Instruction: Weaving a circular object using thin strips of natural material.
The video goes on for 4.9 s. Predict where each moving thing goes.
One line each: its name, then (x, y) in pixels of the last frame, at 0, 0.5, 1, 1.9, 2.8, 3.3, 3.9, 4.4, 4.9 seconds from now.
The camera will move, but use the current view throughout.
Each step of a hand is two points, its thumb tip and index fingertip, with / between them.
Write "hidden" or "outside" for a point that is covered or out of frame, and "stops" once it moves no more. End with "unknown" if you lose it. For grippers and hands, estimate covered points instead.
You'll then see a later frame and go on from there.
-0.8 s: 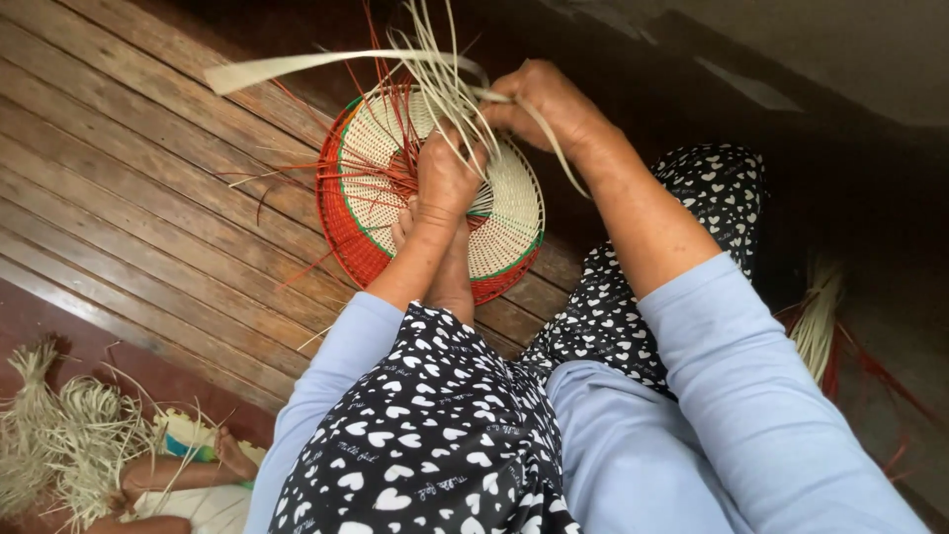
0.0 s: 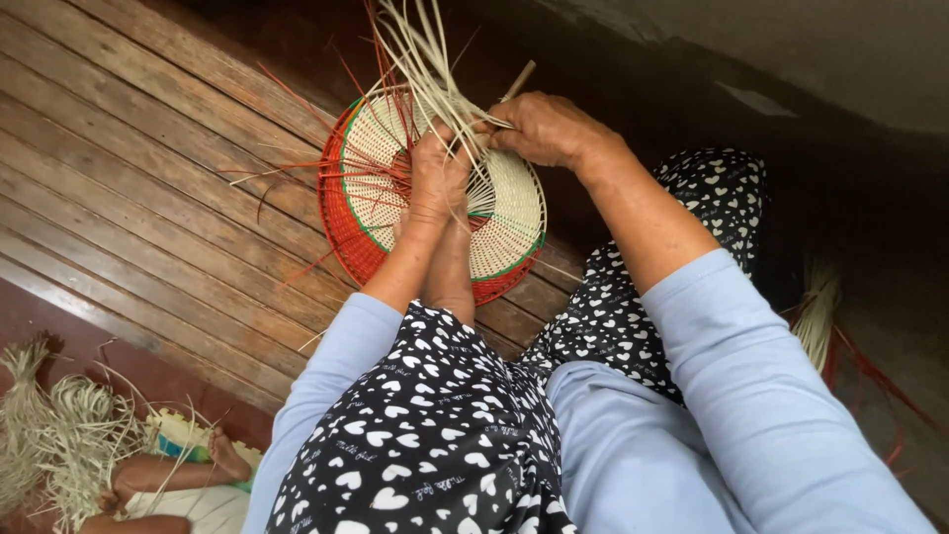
bunch of cream fibre strips: (434, 82) (431, 82) (432, 78) (436, 91) (430, 84) (400, 125) (478, 173) stops
long thin cream strip: hidden hidden hidden hidden hidden hidden hidden (522, 139) (472, 32)
left hand: (484, 140)/(483, 127) (485, 143)/(484, 131) (491, 144)/(481, 140) (477, 142)/(480, 130) (468, 99)/(457, 79) outside/(332, 11) (452, 86)/(428, 44) (488, 139)/(484, 104) (484, 120)/(481, 115)
right hand: (502, 143)/(496, 139) (498, 141)/(510, 144) (451, 81)/(467, 106) (511, 151)/(499, 143) (489, 176)/(487, 147) (520, 233)/(516, 224) (535, 145)/(529, 99) (505, 128)/(499, 124) (519, 127)/(515, 127)

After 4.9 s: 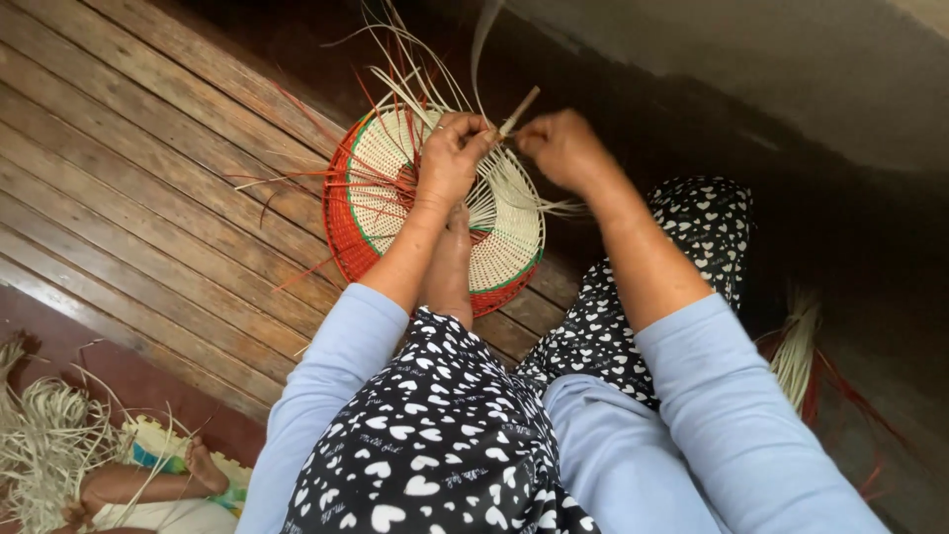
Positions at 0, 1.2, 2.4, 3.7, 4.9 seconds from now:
long thin cream strip: (486, 52) (592, 97) (595, 70) (596, 66) (603, 66)
left hand: (491, 136)/(488, 131) (518, 111)/(501, 130) (543, 124)/(516, 106) (497, 156)/(484, 156) (495, 163)/(490, 165)
right hand: (525, 146)/(520, 145) (496, 171)/(494, 175) (517, 156)/(514, 157) (503, 144)/(492, 146) (500, 153)/(498, 151)

